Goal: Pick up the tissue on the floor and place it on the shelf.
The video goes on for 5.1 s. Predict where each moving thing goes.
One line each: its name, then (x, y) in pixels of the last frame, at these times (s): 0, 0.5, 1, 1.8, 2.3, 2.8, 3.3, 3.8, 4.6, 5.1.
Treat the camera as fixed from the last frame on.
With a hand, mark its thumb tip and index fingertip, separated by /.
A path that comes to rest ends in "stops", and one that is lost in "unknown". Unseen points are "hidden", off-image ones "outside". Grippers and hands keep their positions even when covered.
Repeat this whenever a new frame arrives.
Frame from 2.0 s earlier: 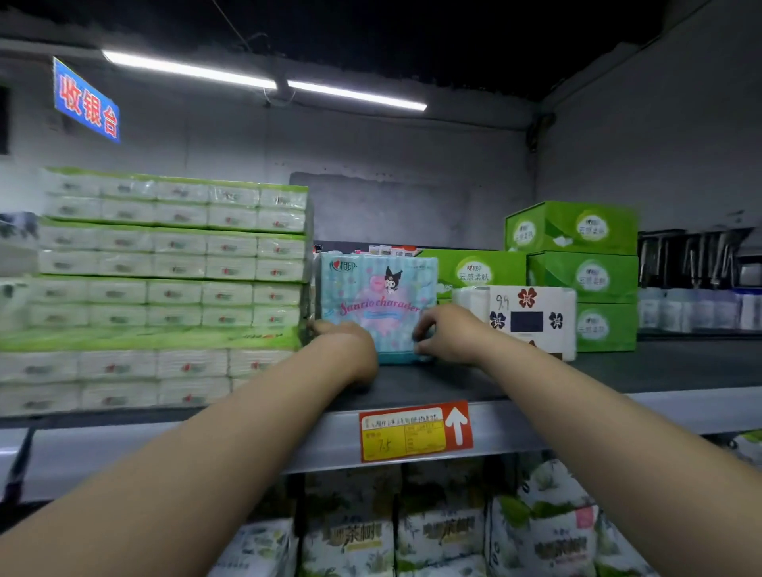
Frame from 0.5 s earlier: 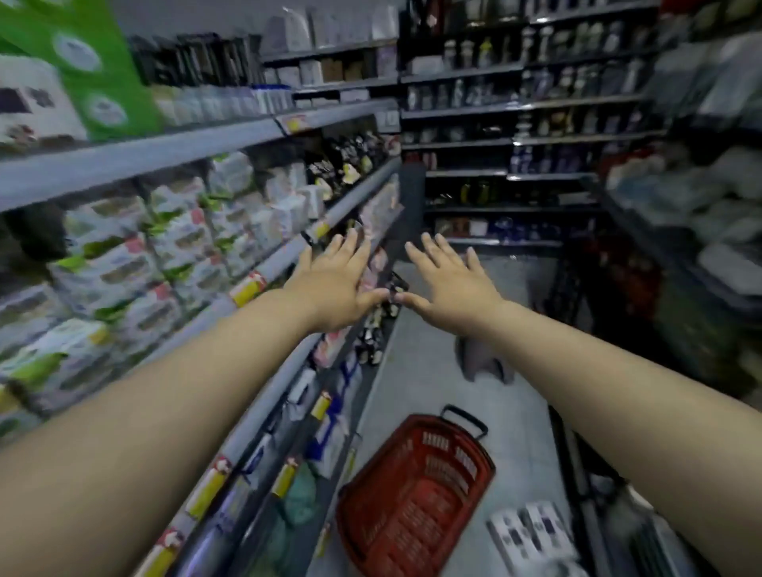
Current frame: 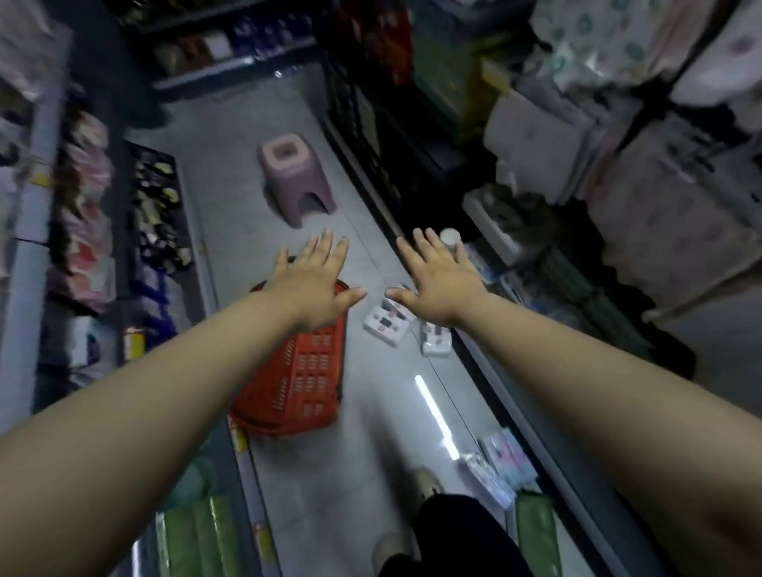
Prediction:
blue Sanrio tissue pack: (486, 479) (486, 479) (488, 481) (449, 443) (293, 373) (86, 300) hidden hidden hidden hidden
left hand: (364, 284)/(344, 230) (480, 432)/(470, 392) (473, 473)/(461, 442) (425, 439)/(419, 422) (274, 400)/(271, 378) outside unknown
right hand: (385, 286)/(401, 233) (499, 446)/(520, 416) (491, 513)/(515, 481) (475, 404)/(473, 413) (361, 353)/(376, 344) (136, 297)/(147, 285) outside unknown

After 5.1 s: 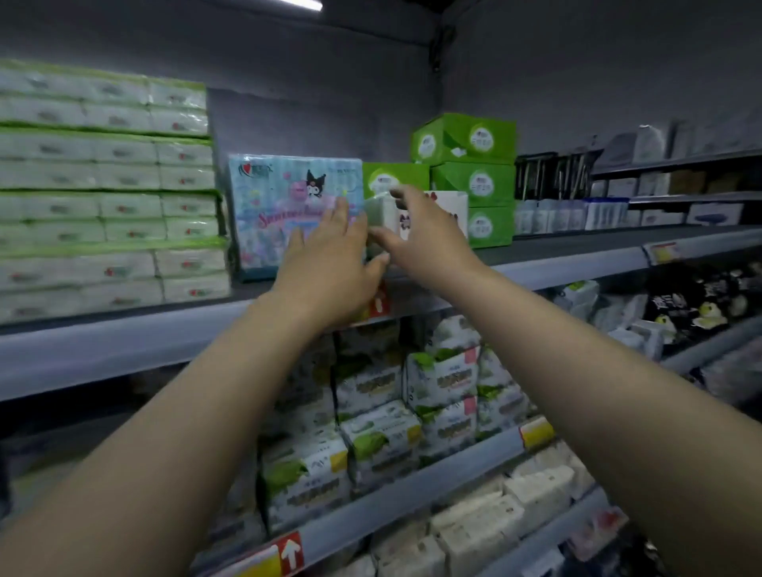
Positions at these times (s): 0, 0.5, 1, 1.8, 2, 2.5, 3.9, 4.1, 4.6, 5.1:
blue Sanrio tissue pack: hidden hidden hidden hidden hidden hidden hidden outside outside (681, 453)
left hand: (383, 251)/(360, 204) outside unknown
right hand: (369, 224)/(392, 186) outside unknown

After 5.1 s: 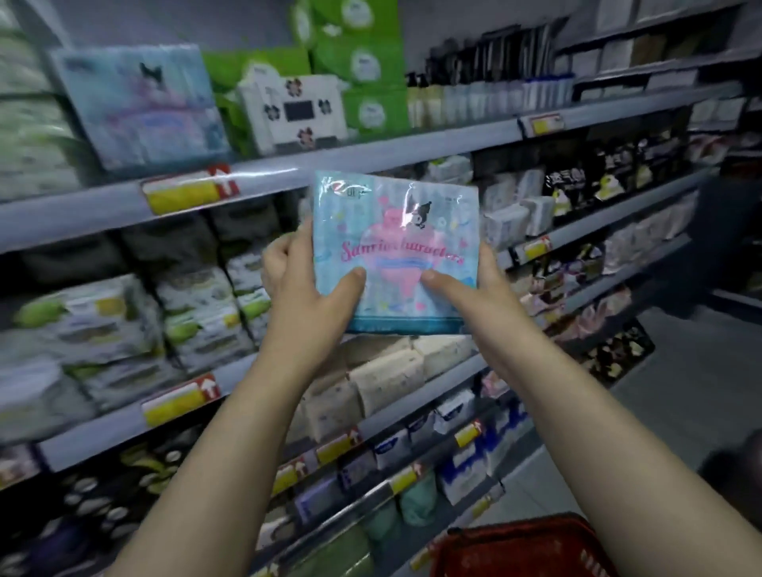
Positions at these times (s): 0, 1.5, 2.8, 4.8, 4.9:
blue Sanrio tissue pack: (396, 253) (183, 113) stops
left hand: (357, 265)/(328, 210) (206, 160)/(142, 95) outside outside outside/(751, 548)
right hand: (415, 267)/(438, 235) (212, 133)/(237, 88) outside outside outside

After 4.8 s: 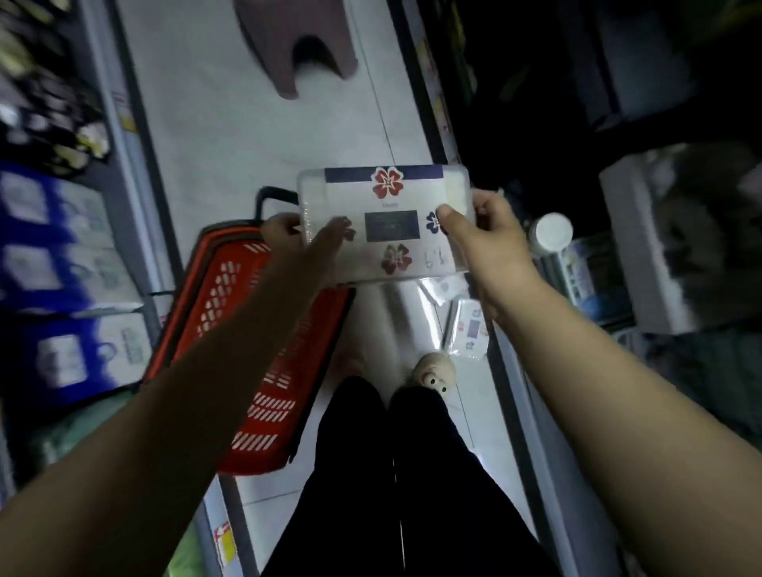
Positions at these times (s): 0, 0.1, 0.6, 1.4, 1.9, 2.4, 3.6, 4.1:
white floral tissue pack with navy stripe: (387, 224) (334, 180) hidden hidden hidden hidden hidden hidden
left hand: (340, 218)/(310, 216) (262, 182)/(215, 182) unknown
right hand: (440, 207)/(454, 194) (407, 145)/(428, 129) unknown

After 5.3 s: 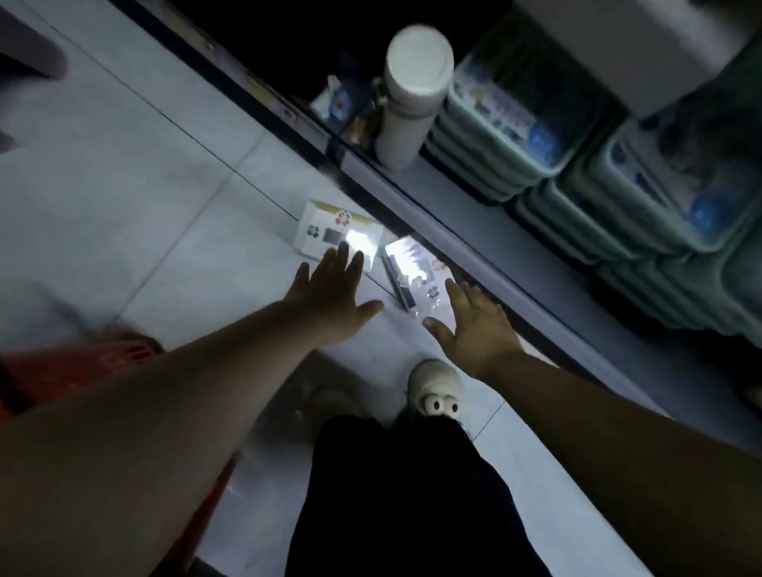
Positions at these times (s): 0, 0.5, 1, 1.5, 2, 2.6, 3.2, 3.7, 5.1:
white floral tissue pack with navy stripe: (417, 274) (405, 293) (395, 312) hidden hidden hidden hidden hidden hidden
right hand: (426, 314)/(450, 275) (443, 298)/(439, 315) (419, 310)/(426, 329) unknown

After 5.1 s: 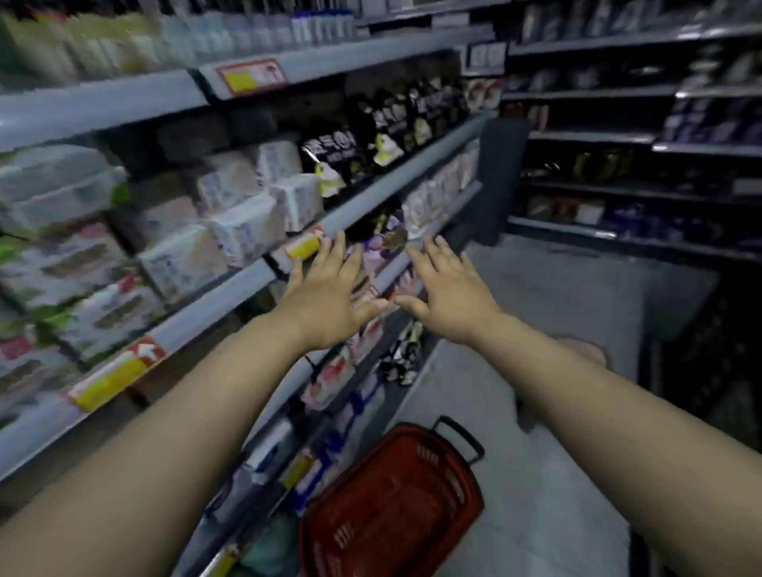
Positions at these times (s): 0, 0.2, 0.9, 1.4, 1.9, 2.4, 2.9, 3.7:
white floral tissue pack with gold stripe: outside outside outside outside outside (565, 479) (454, 282) (176, 76)
left hand: (388, 296)/(360, 238) (484, 352)/(465, 296) outside/(619, 563) outside outside (533, 447)/(518, 437) (412, 275)/(395, 251) (124, 76)/(45, 54)
right hand: (393, 292)/(409, 238) (494, 349)/(513, 306) outside outside outside (607, 486)/(628, 501) (499, 271)/(526, 277) (227, 55)/(255, 47)

